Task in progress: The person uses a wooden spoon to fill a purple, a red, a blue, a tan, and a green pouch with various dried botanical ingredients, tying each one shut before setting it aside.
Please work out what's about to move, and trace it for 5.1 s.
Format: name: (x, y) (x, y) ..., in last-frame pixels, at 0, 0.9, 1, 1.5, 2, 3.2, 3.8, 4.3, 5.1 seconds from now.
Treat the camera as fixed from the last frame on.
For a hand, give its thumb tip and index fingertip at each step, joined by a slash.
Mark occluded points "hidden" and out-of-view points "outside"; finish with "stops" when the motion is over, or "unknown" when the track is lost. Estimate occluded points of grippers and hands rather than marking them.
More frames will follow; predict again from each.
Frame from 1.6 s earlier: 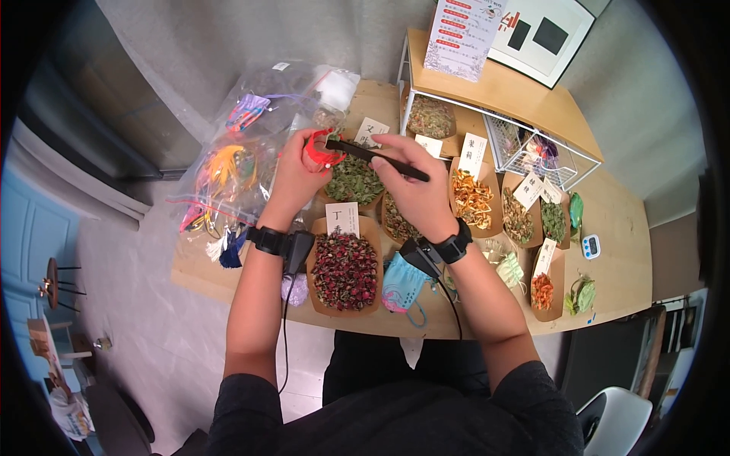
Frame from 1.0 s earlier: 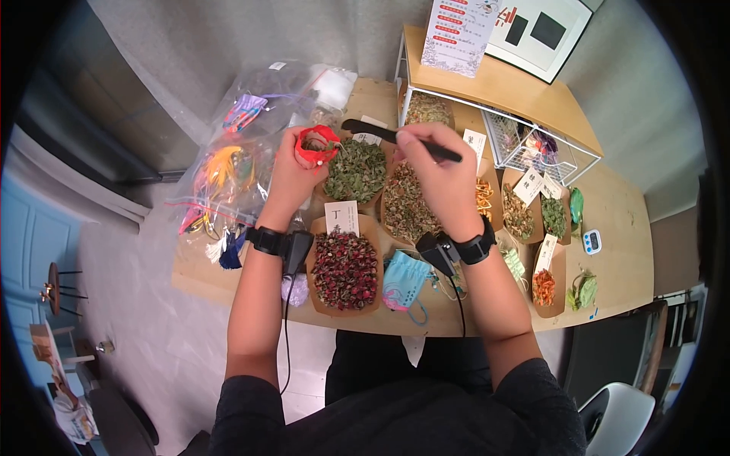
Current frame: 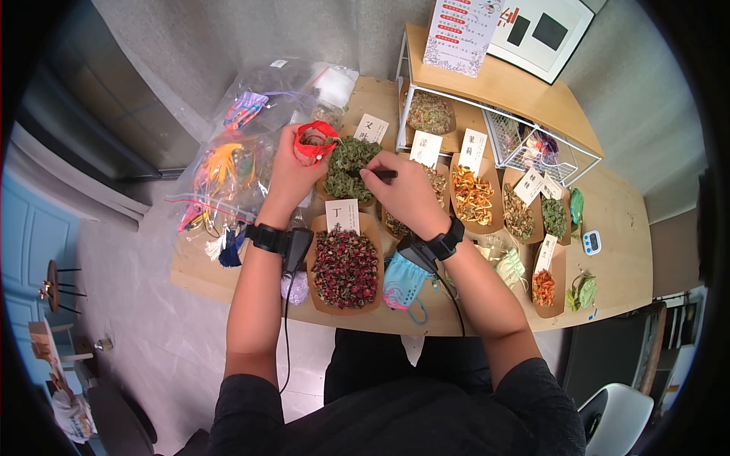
dark wooden spoon: (376, 173) (403, 134) (399, 125) (332, 115) (328, 109) (366, 179) (387, 157) (346, 137) (400, 157)
right hand: (366, 173)/(371, 171) (403, 128)/(400, 116) (399, 121)/(396, 107) (325, 115)/(330, 117) (324, 105)/(326, 109) (361, 180)/(365, 179) (385, 156)/(383, 146) (342, 135)/(341, 127) (395, 154)/(399, 158)

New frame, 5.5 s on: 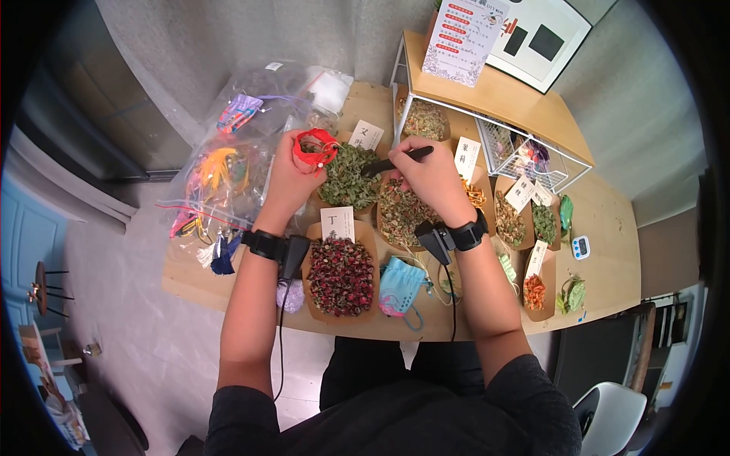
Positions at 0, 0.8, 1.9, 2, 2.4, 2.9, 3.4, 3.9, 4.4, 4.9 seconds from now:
dark wooden spoon: (396, 161) (392, 178) (395, 137) (386, 139) (362, 156) (407, 146) (384, 154) (381, 151) (390, 150) (384, 155)
right hand: (393, 154)/(394, 161) (390, 187)/(386, 177) (388, 138)/(386, 131) (380, 140)/(377, 131) (354, 161)/(353, 147) (397, 139)/(405, 152) (375, 148)/(382, 157) (372, 152)/(381, 153) (383, 145)/(392, 148) (377, 147)/(383, 157)

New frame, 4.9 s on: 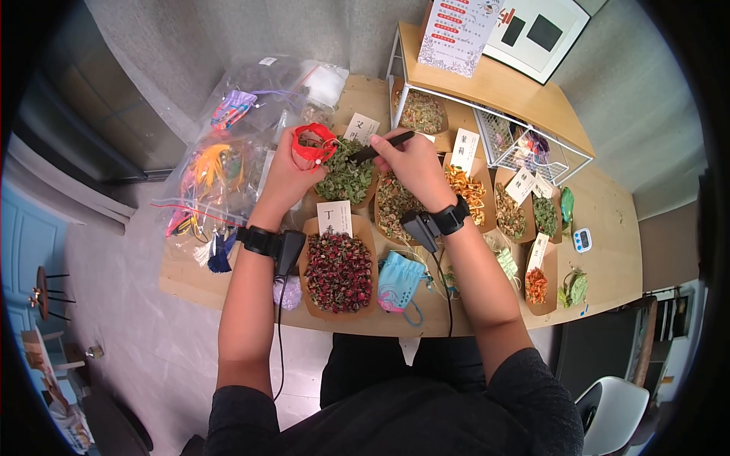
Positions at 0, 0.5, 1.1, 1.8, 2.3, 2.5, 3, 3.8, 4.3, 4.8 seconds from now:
red drawstring pouch: (313, 145) (314, 145) (315, 147) (315, 146) (315, 146) (315, 146) (298, 138) stops
dark wooden spoon: (380, 147) (377, 154) (395, 131) (405, 136) (384, 149) (376, 152) (351, 166) (378, 150) (359, 166) (379, 148)
right hand: (373, 139)/(379, 150) (367, 156)/(372, 155) (388, 128)/(385, 130) (397, 130)/(402, 135) (376, 139)/(385, 160) (367, 140)/(373, 159) (346, 172)/(348, 163) (368, 140)/(376, 157) (350, 166)/(355, 165) (371, 145)/(371, 137)

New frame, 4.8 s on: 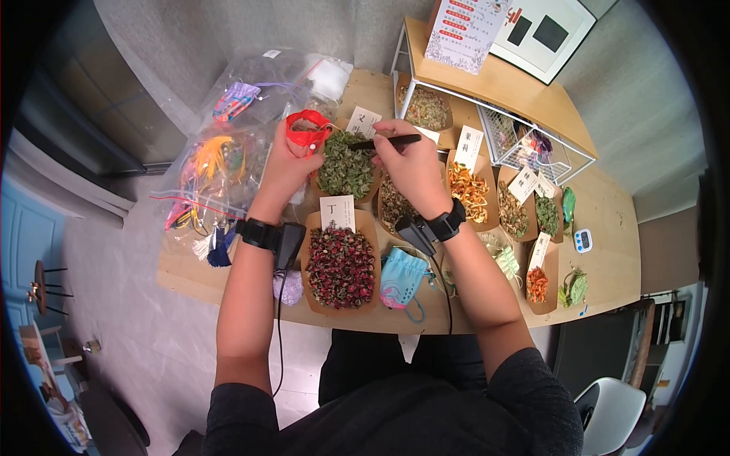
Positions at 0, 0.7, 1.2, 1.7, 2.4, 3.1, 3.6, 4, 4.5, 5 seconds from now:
red drawstring pouch: (307, 131) (324, 143) (311, 134) (297, 127) (299, 126) (300, 126) (300, 127) (300, 127) (302, 128) (308, 133)
dark wooden spoon: (384, 142) (364, 146) (405, 119) (369, 150) (360, 155) (393, 136) (387, 143) (371, 161) (381, 146) (365, 104)
left hand: (321, 157)/(307, 119) (328, 165)/(321, 131) (321, 158)/(312, 121) (314, 151)/(302, 116) stops
right hand: (377, 139)/(376, 131) (361, 146)/(357, 136) (399, 116)/(395, 116) (368, 149)/(366, 147) (364, 159)/(359, 151) (393, 131)/(393, 133) (390, 132)/(387, 141) (361, 161)/(362, 157) (378, 142)/(374, 134) (361, 99)/(357, 91)

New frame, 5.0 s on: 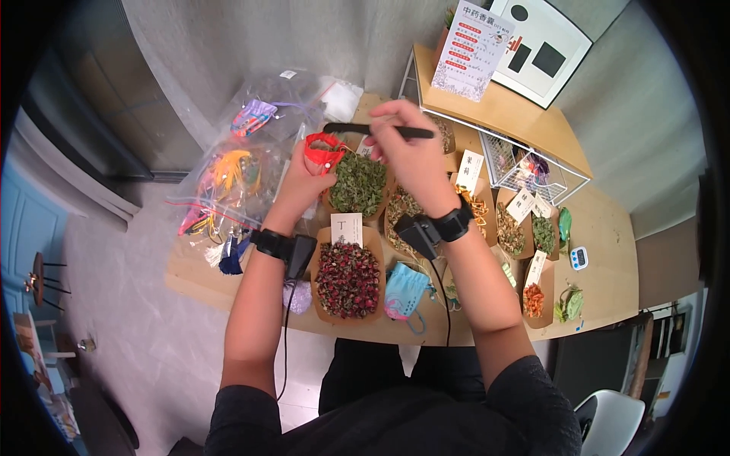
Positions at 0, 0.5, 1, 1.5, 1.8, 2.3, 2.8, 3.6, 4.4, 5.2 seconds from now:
dark wooden spoon: (379, 130) (405, 172) (384, 178) (376, 190) (385, 181) (387, 176) (390, 173) (377, 186) (386, 173) (365, 148)
right hand: (376, 126)/(372, 118) (401, 165)/(401, 169) (381, 172)/(381, 168) (366, 191)/(369, 186) (382, 178)/(384, 177) (384, 172)/(388, 172) (386, 168)/(390, 172) (363, 186)/(366, 184) (380, 172)/(379, 161) (349, 152)/(345, 145)

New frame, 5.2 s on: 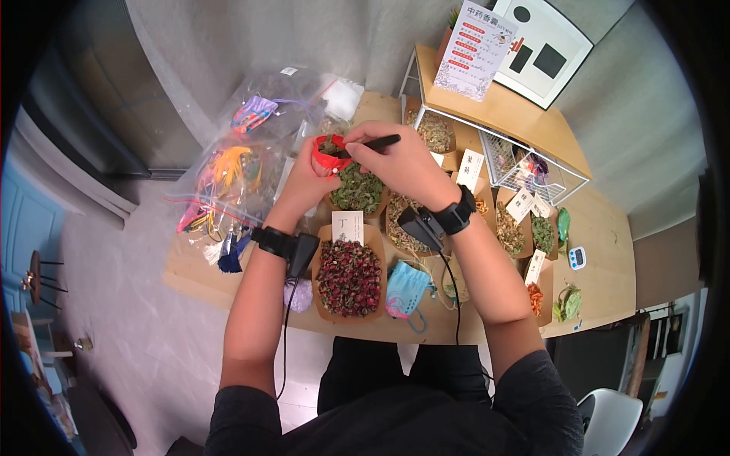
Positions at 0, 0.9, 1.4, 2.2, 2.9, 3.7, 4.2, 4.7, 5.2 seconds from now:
dark wooden spoon: (370, 145) (372, 125) (403, 145) (388, 163) (400, 183) (365, 185) (401, 171) (383, 178) (371, 185)
right hand: (354, 149)/(349, 142) (365, 124)/(363, 124) (399, 140)/(399, 143) (384, 157)/(385, 163) (391, 172)/(400, 186) (352, 190)/(359, 184) (393, 164)/(399, 171) (380, 168)/(381, 179) (360, 186)/(363, 180)

